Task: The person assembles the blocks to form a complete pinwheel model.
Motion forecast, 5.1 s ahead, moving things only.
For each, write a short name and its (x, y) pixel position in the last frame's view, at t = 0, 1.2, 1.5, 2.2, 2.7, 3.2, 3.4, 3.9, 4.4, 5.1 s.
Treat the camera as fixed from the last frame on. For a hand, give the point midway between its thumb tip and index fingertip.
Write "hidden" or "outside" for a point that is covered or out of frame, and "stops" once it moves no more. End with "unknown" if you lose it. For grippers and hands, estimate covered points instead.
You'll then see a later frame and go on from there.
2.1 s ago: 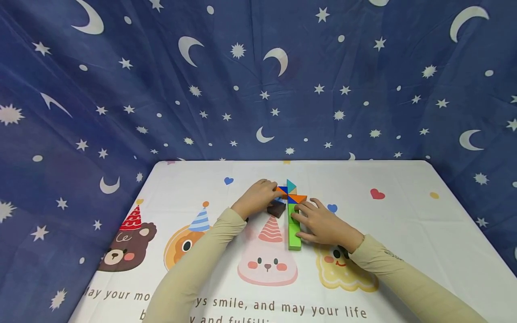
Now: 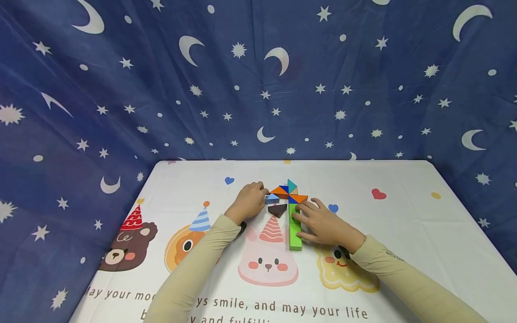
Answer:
light blue triangle block: (272, 198) (275, 199) (275, 199) (275, 199) (274, 199) (274, 199) (274, 198) (256, 198) stops
left hand: (265, 195) (270, 209) (276, 210) (274, 199) (267, 200) (267, 199) (268, 199) (254, 196) (277, 207) (271, 207)

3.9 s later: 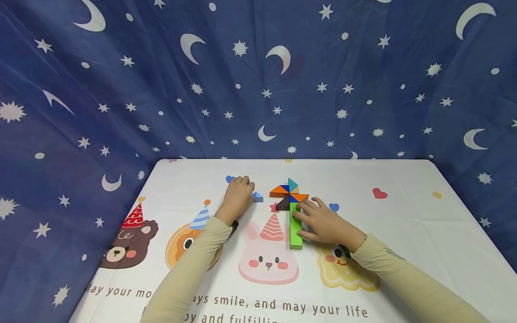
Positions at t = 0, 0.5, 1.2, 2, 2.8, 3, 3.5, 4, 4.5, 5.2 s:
light blue triangle block: (257, 196) (254, 196) (254, 196) (254, 196) (254, 196) (254, 196) (255, 197) (257, 198) (266, 200) (282, 197)
left hand: (254, 194) (278, 206) (272, 206) (277, 206) (280, 212) (279, 209) (269, 199) (252, 195) (258, 199) (273, 204)

